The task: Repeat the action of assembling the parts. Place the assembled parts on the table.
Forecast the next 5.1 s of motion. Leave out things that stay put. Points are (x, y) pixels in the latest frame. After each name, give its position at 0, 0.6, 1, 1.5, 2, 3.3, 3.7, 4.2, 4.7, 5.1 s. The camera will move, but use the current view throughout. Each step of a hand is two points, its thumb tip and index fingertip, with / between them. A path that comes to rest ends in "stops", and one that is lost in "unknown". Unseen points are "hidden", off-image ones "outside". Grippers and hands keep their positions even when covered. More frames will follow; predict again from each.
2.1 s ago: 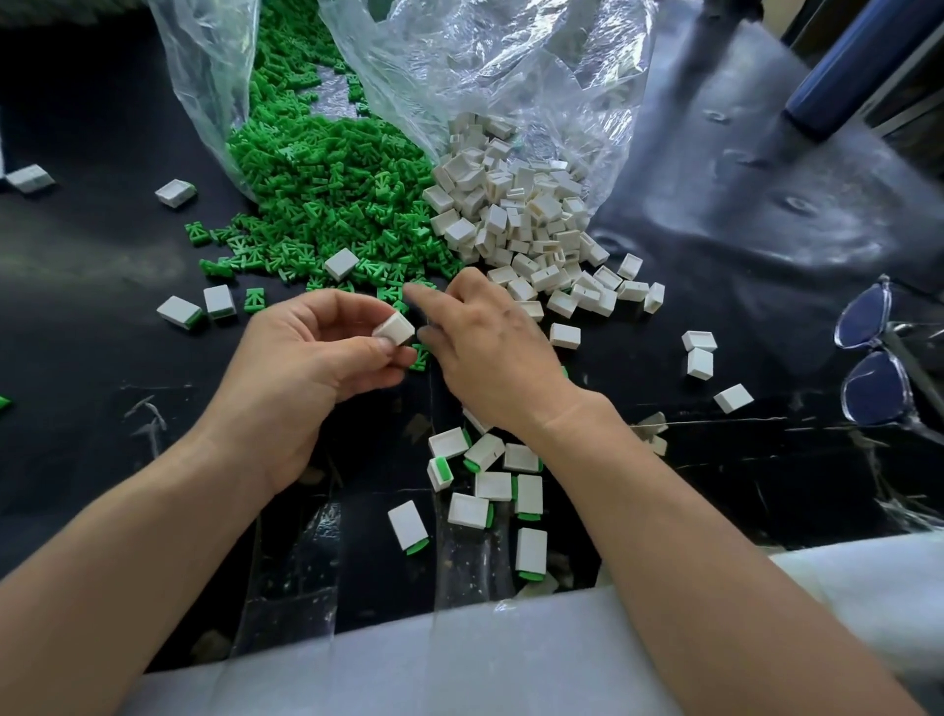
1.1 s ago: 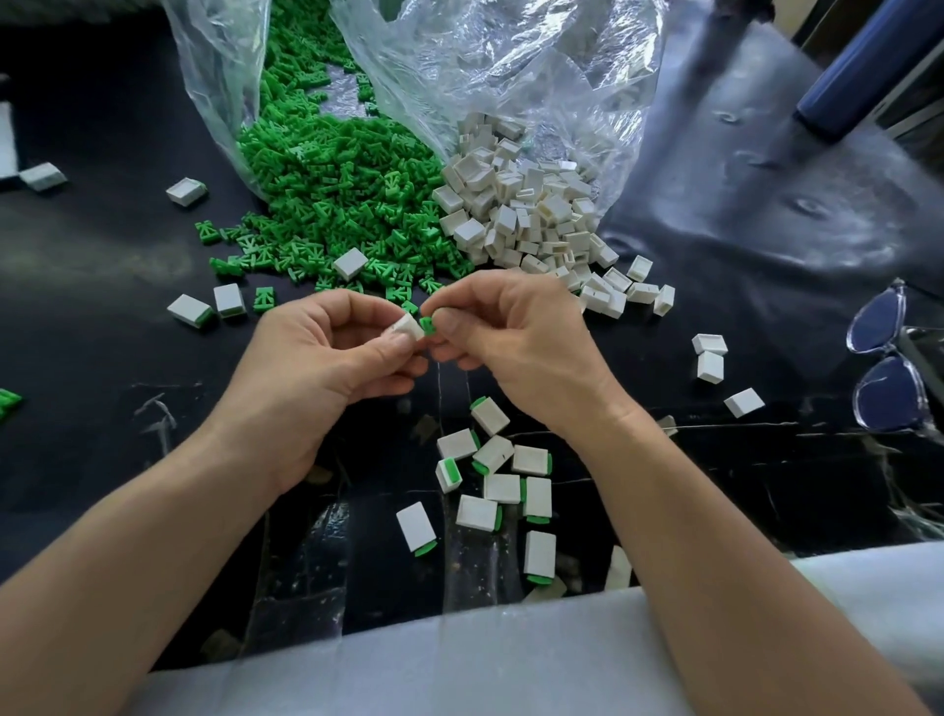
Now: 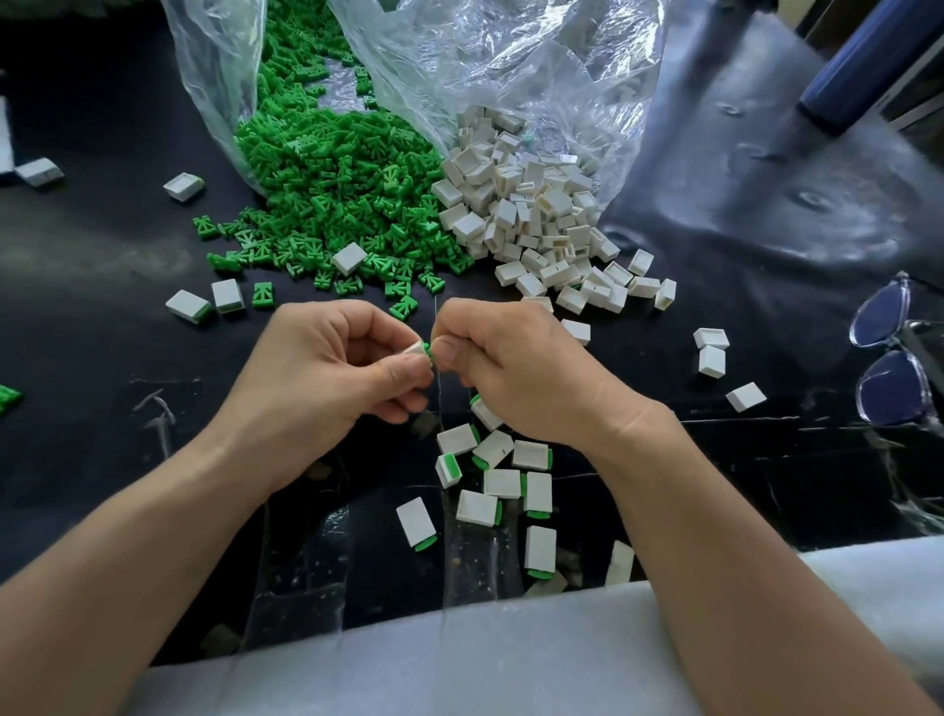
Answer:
white plastic shell: (413, 350) (411, 321) (416, 316) hidden hidden hidden hidden hidden hidden (425, 331)
green plastic clip: (426, 348) (428, 329) (429, 313) (426, 314) (424, 315) hidden hidden hidden hidden (426, 318)
left hand: (438, 364)/(432, 357) (434, 340)/(430, 328) (436, 341)/(442, 326) (439, 345)/(455, 301) (451, 341)/(458, 302) (436, 353)/(457, 325) (421, 346)/(459, 326) (426, 345)/(464, 327) (437, 349)/(455, 322) (441, 335)/(455, 308)
right hand: (429, 339)/(439, 358) (421, 308)/(436, 341) (427, 265)/(372, 358) (408, 299)/(376, 340) (415, 295)/(403, 355) (406, 321)/(377, 341) (405, 321)/(374, 340) (408, 320)/(379, 328) (412, 322)/(382, 327) (421, 288)/(378, 340)

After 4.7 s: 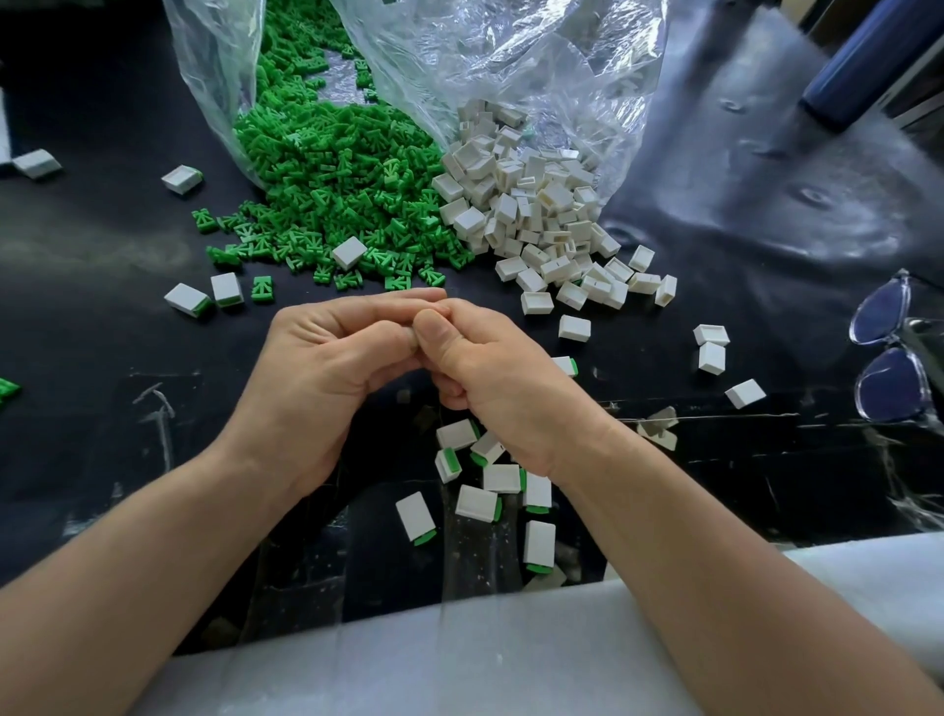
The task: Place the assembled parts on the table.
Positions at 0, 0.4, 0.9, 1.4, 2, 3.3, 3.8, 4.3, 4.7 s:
white plastic shell: hidden (424, 325) (455, 366) (464, 450) stops
green plastic clip: hidden (425, 312) (461, 346) (470, 429) stops
white plastic shell: (537, 303) (537, 303) (537, 303) (534, 302) (373, 293) (385, 298) (402, 304) (402, 312) (401, 317)
green plastic clip: hidden hidden hidden hidden (403, 347) (414, 300) (434, 280) (425, 306) (423, 309)
left hand: (437, 343)/(456, 316) (441, 329)/(455, 302) (464, 364)/(476, 335) (435, 336)/(447, 332) (393, 297)/(392, 279) (422, 302)/(409, 299) (420, 317)/(422, 308) (422, 316)/(426, 296) (426, 322)/(431, 309)
right hand: (412, 316)/(382, 321) (422, 282)/(378, 334) (521, 240)/(514, 253) (534, 296)/(520, 280) (417, 293)/(416, 303) (409, 298)/(421, 293) (425, 289)/(426, 270) (435, 294)/(410, 281) (426, 305)/(415, 292)

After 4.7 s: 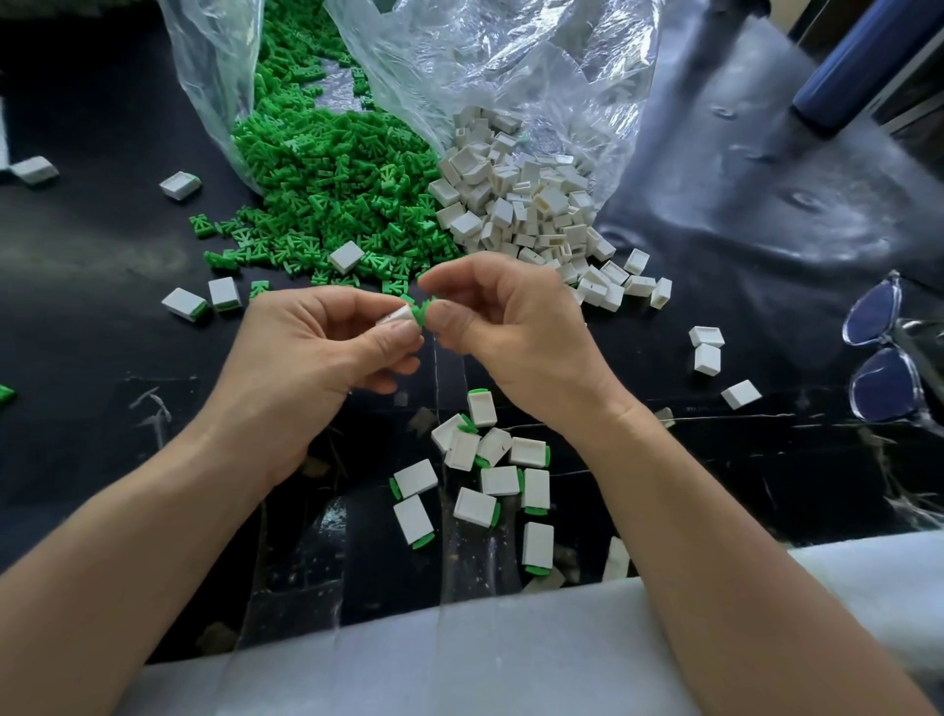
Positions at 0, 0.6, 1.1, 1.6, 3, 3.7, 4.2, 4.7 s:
white plastic shell: (398, 317) (409, 350) (413, 359) (404, 323) hidden (426, 326) (423, 340) hidden
green plastic clip: (420, 312) (426, 349) (428, 356) (422, 319) (422, 334) (427, 316) (419, 324) hidden
left hand: (423, 324)/(429, 312) (434, 360)/(436, 356) (437, 376)/(438, 367) (421, 337)/(422, 325) (447, 352)/(464, 314) (439, 339)/(451, 312) (410, 333)/(449, 325) (430, 346)/(456, 324)
right hand: (424, 307)/(413, 295) (425, 342)/(453, 359) (426, 346)/(446, 362) (425, 319)/(430, 344) (405, 294)/(422, 366) (416, 275)/(355, 330) (407, 298)/(415, 359) (411, 305)/(363, 329)

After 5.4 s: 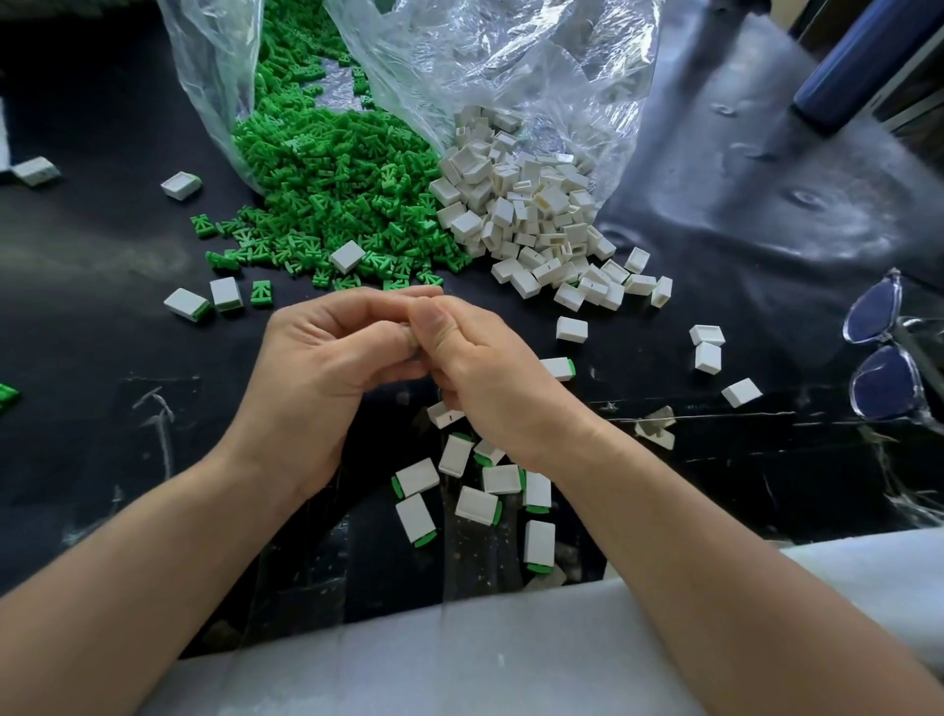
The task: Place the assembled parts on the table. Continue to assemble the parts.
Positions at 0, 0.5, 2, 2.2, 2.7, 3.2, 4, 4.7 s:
white plastic shell: (525, 283) (525, 283) (413, 321) (381, 304) (390, 315) (401, 320) stops
green plastic clip: hidden hidden hidden (425, 281) (439, 324) (439, 292) (420, 316) (420, 322)
left hand: (421, 336)/(454, 319) (429, 331)/(453, 316) (420, 310)/(422, 305) (387, 295)/(386, 292) (390, 321)/(409, 293) (419, 327)/(412, 310) (426, 329)/(421, 315) (426, 339)/(427, 324)
right hand: (406, 295)/(370, 311) (408, 290)/(362, 322) (410, 322)/(401, 277) (435, 291)/(420, 265) (416, 328)/(417, 306) (435, 285)/(428, 283) (416, 310)/(424, 328) (417, 316)/(431, 337)

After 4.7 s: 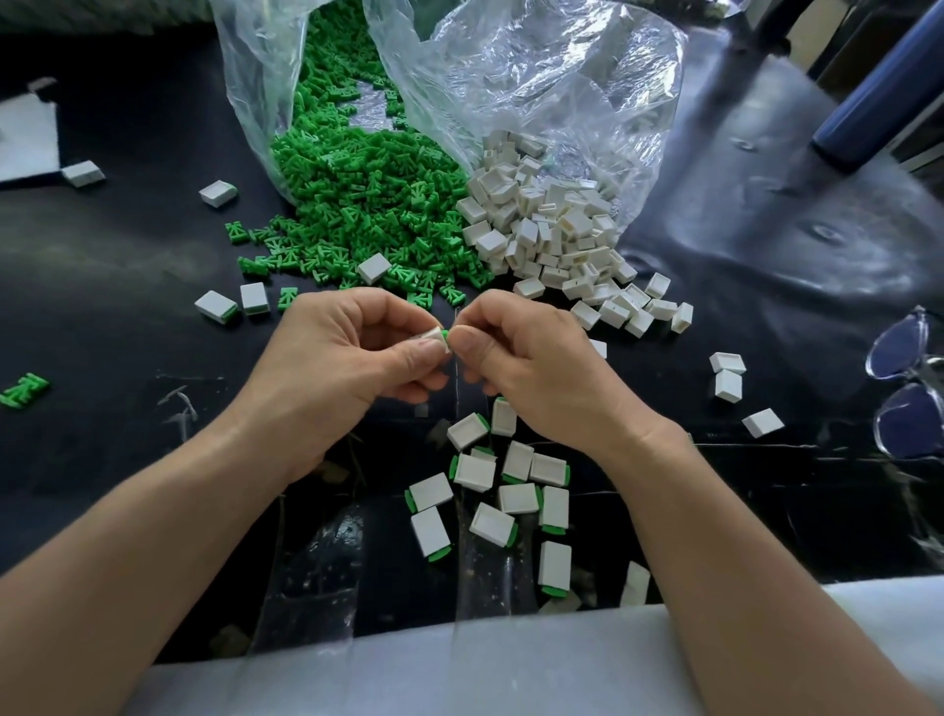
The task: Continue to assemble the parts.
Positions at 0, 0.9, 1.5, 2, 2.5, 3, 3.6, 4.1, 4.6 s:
white plastic shell: (431, 337) (436, 325) hidden hidden (446, 347) (441, 356) (440, 359) hidden hidden
green plastic clip: (444, 335) (462, 324) (446, 336) (446, 331) (446, 327) (441, 336) hidden hidden hidden
left hand: (451, 351)/(451, 337) (454, 344)/(461, 321) (462, 355)/(482, 336) (465, 350)/(488, 320) (445, 341)/(475, 337) (440, 345)/(475, 339) (462, 373)/(472, 353) (445, 355)/(476, 357) (444, 356)/(473, 356)
right hand: (441, 329)/(455, 350) (488, 272)/(434, 348) (433, 299)/(403, 381) (437, 294)/(410, 376) (440, 302)/(433, 368) (435, 309)/(432, 388) (430, 311)/(401, 379) (426, 319)/(423, 370) (429, 313)/(401, 352)

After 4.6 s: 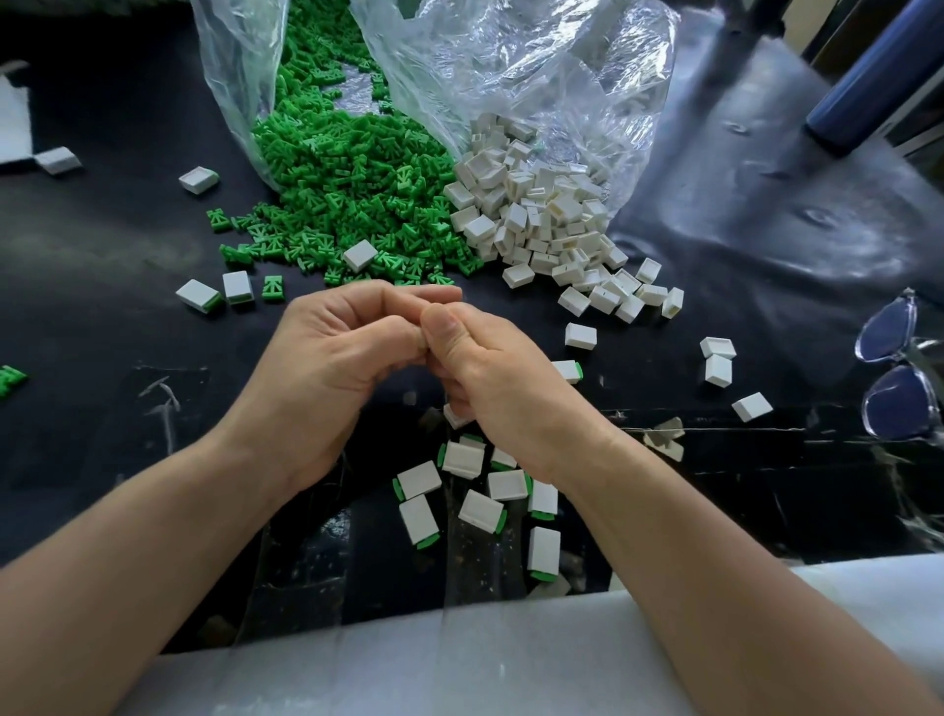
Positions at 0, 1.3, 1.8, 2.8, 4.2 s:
white plastic shell: hidden (461, 394) (486, 428) stops
green plastic clip: hidden (483, 388) (481, 440) stops
white plastic shell: (518, 275) (518, 275) (481, 276) (408, 320) (412, 318)
green plastic clip: (441, 278) (441, 278) (441, 278) (450, 308) (428, 317)
left hand: (429, 342)/(459, 342) (466, 358)/(481, 366) (437, 326)/(447, 307) (414, 332)/(425, 306) (437, 328)/(424, 315)
right hand: (415, 300)/(387, 340) (523, 267)/(515, 244) (484, 271)/(479, 260) (451, 300)/(456, 296) (434, 308)/(417, 303)

